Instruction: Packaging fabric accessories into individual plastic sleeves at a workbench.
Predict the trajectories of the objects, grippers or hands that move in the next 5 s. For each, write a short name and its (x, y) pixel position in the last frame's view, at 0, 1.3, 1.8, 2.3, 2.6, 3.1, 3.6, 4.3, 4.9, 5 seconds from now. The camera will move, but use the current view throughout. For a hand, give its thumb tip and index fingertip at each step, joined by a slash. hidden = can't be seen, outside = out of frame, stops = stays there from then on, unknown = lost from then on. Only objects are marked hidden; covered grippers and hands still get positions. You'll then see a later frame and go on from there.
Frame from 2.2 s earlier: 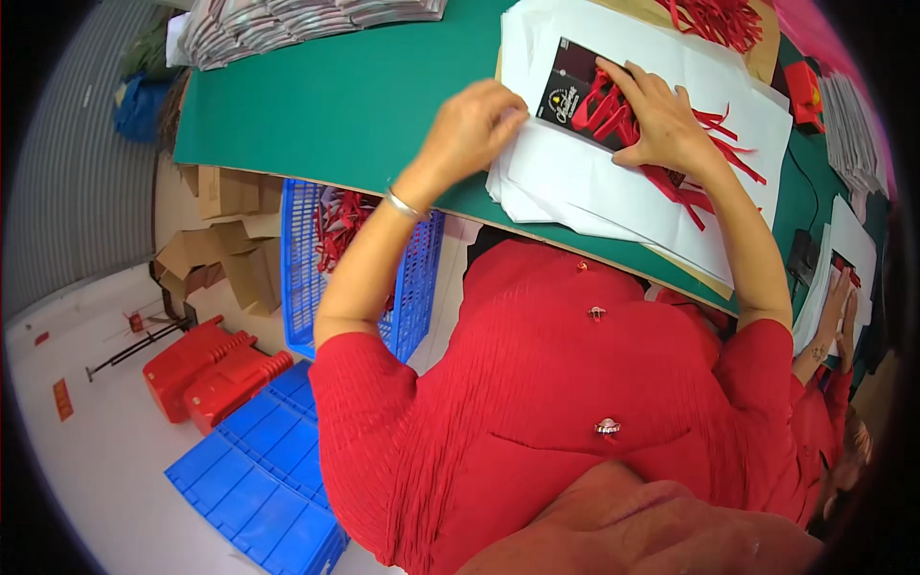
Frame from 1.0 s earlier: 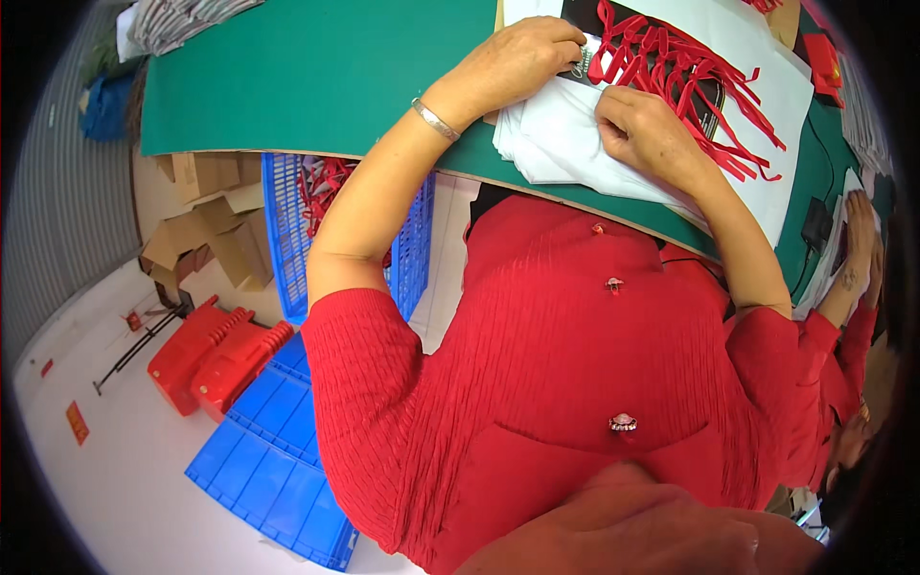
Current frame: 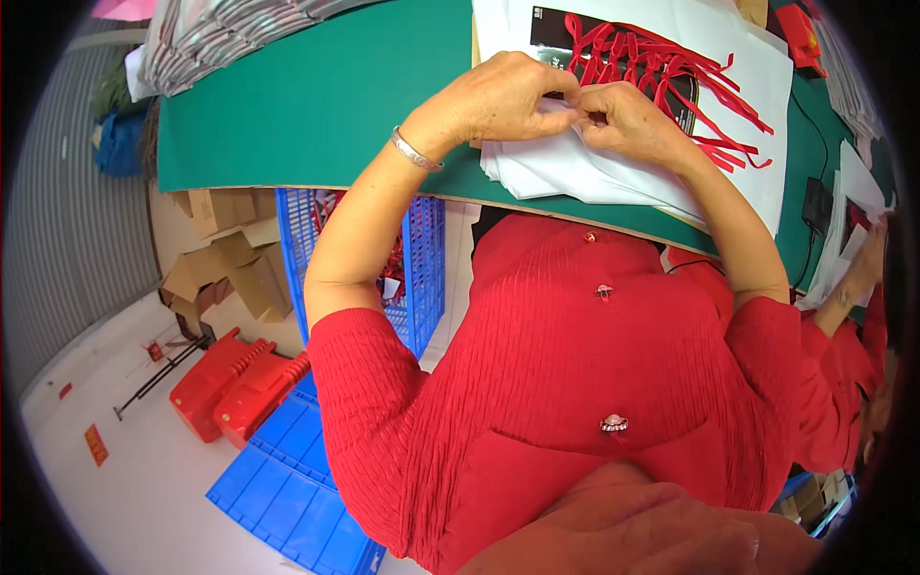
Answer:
translucent white wrapping sheet: (640, 83) (638, 84) (640, 85) (632, 83) (647, 84) (654, 86) (652, 76) (643, 68) (657, 66) (658, 71)
left hand: (559, 114)/(561, 100) (502, 134)/(548, 109) (527, 105)/(545, 92) (534, 87)/(522, 87) (529, 74)/(515, 84) (529, 63)/(522, 67) (532, 65)/(521, 66) (517, 7)/(511, 9) (553, 11)/(548, 8) (554, 38)/(554, 36)
right hand: (591, 134)/(601, 132) (593, 128)/(598, 128) (582, 133)/(591, 128) (728, 158)/(727, 153) (755, 135)/(759, 147) (761, 141)/(768, 151) (645, 97)/(638, 46) (648, 89)/(652, 45) stops

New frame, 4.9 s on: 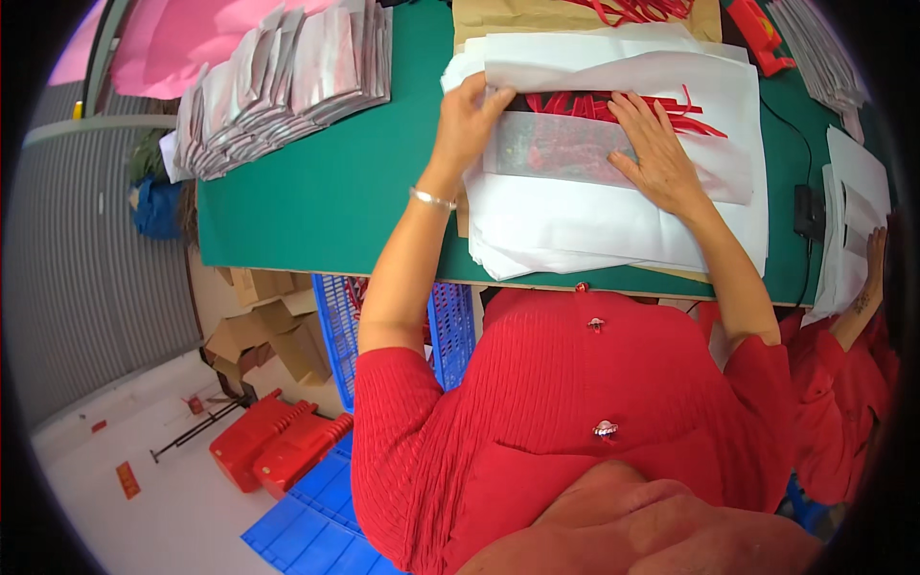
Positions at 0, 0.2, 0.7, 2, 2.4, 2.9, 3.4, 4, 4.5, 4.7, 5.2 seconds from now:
translucent white wrapping sheet: (611, 129) (613, 134) (619, 139) stops
small piece of clear tape: hidden hidden hidden hidden hidden hidden hidden (783, 78) (785, 90) (789, 86) (527, 147)
left hand: (513, 98)/(509, 96) (518, 124)/(518, 123) (514, 136)/(517, 139) (518, 164)/(517, 158) (520, 178)/(508, 150) (518, 179)/(510, 151) (519, 177)/(510, 148) (519, 175)/(509, 150) (526, 164)/(516, 142) (521, 170)/(513, 151) (512, 166)/(515, 151)
right hand: (612, 150)/(614, 103) (610, 151)/(615, 106) (645, 149)/(663, 139) (587, 162)/(585, 109) (768, 124)/(768, 117) (780, 48)/(776, 50) (797, 63)/(794, 61) (793, 75)/(796, 77) (784, 69)/(779, 68) (798, 87)/(791, 86) (576, 157)/(547, 147)

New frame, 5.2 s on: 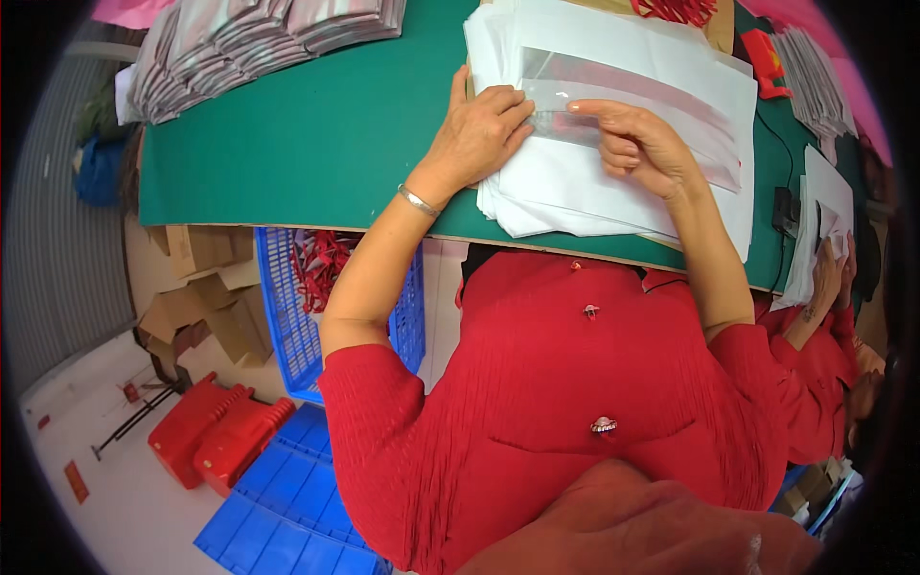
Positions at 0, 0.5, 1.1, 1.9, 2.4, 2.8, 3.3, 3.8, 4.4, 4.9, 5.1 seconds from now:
black card with red ribbon bows: (604, 98) (604, 98) (604, 98) (604, 98) (604, 98) (604, 98) (604, 98) (595, 117) outside outside outside
translucent white wrapping sheet: (632, 109) (632, 109) (632, 109) (636, 124) (578, 116) (583, 117) (591, 114) (596, 116) outside outside outside
small piece of clear tape: (563, 99) (541, 111) (540, 109) (532, 121) (532, 121) (532, 121) hidden hidden hidden hidden hidden
left hand: (527, 122)/(533, 107) (519, 115)/(533, 103) (514, 118)/(536, 111) (651, 145)/(659, 108) (644, 173)/(650, 149) (650, 193)/(655, 152) (606, 156)/(585, 84) (610, 157)/(590, 80) (422, 71)/(368, 41) (368, 52)/(325, 29) outside
right hand: (605, 121)/(572, 106) (575, 114)/(548, 107) (674, 196)/(651, 175) (703, 160)/(693, 150) (626, 120)/(627, 93) (570, 147)/(588, 96) (626, 120)/(626, 73) (617, 88)/(627, 79) outside outside outside

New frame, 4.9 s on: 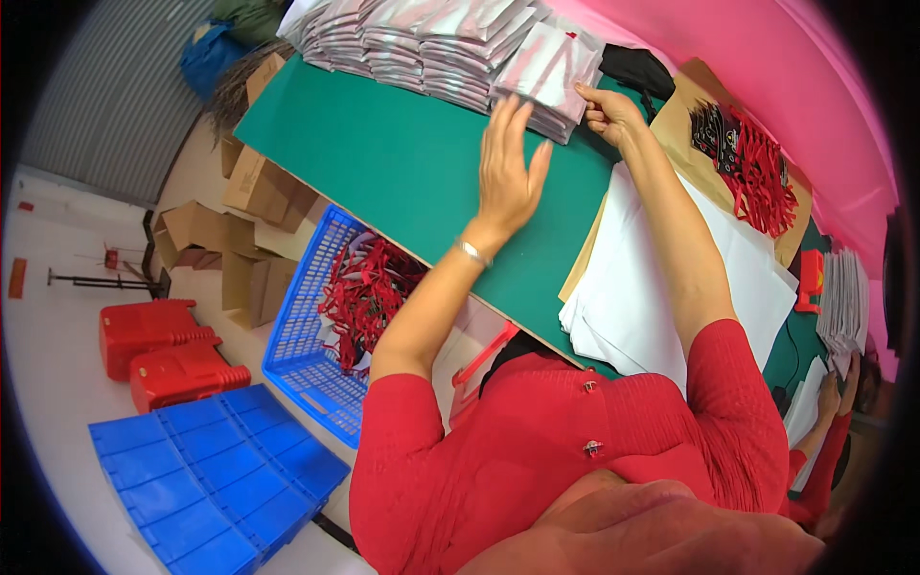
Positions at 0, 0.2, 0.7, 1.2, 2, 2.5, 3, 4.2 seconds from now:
black card with red ribbon bows: (551, 69) (557, 68) (547, 62) (567, 79) hidden hidden hidden hidden
translucent white wrapping sheet: (551, 69) (557, 68) (548, 63) (568, 79) (551, 78) stops
black card with red ribbon bows: hidden hidden hidden hidden hidden hidden (724, 145) (762, 164)
left hand: (551, 148)/(532, 107) (583, 73)/(576, 47) (571, 84)/(570, 57) (577, 78)/(558, 43) (530, 16)/outside (502, 10)/outside (704, 90)/(699, 96) (787, 79)/(781, 65)
right hand: (576, 88)/(575, 96) (568, 79)/(572, 90) (634, 167)/(634, 160) (550, 15)/(547, 1) (499, 11)/outside (684, 172)/(690, 150) (679, 247)/(670, 238) (810, 200)/(845, 133)

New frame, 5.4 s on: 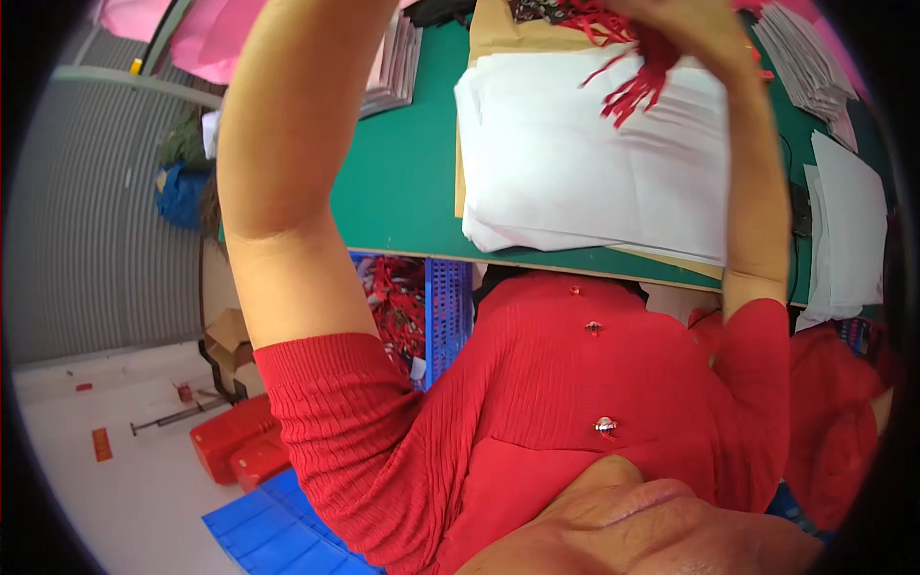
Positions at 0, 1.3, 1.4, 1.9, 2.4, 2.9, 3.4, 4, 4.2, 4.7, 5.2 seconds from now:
black card with red ribbon bows: (650, 43) (568, 134) stops
left hand: outside (509, 177)/(502, 169) (509, 180)/(502, 171) (501, 184)/(494, 174) (499, 182)/(491, 177) (519, 203)/(514, 192) (547, 203)/(545, 190) (534, 204)/(538, 194) (521, 200)/(530, 190) (501, 183)/(511, 171) (504, 171)/(507, 161)
right hand: (625, 16)/outside (586, 179)/(533, 110) (586, 181)/(533, 111) (576, 195)/(545, 161) (572, 199)/(575, 196) (568, 199)/(577, 197) (569, 199)/(575, 196) (567, 197)/(573, 197) (566, 198)/(573, 197) (557, 197)/(560, 183) (659, 214)/(650, 186)

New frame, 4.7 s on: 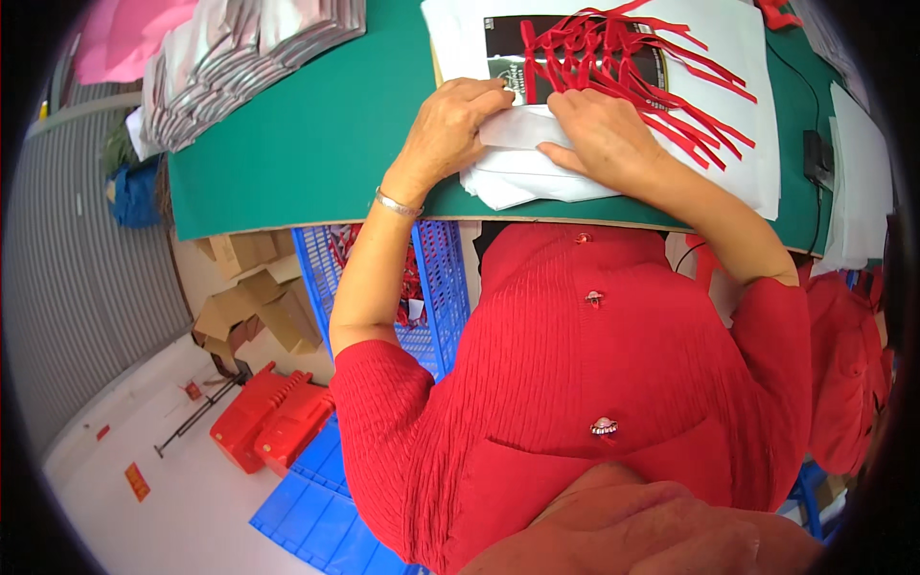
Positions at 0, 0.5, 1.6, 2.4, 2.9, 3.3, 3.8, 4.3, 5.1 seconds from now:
translucent white wrapping sheet: (607, 89) (604, 88) (625, 70) (610, 58) (605, 59) (609, 52) (626, 62) (622, 61) (611, 64)
left hand: (498, 121)/(509, 105) (501, 106)/(503, 94) (486, 67)/(482, 64) (490, 66)/(486, 65) (476, 95)/(478, 92) outside (529, 61)/(531, 57) (530, 58)/(528, 62) (537, 86)/(514, 51)
right hand: (569, 134)/(572, 117) (689, 156)/(680, 124) (769, 107)/(779, 108) (643, 54)/(635, 4) (600, 64)/(592, 21) (601, 65)/(590, 23) (599, 66)/(603, 38) (741, 81)/(748, 53) (709, 101)/(717, 65)

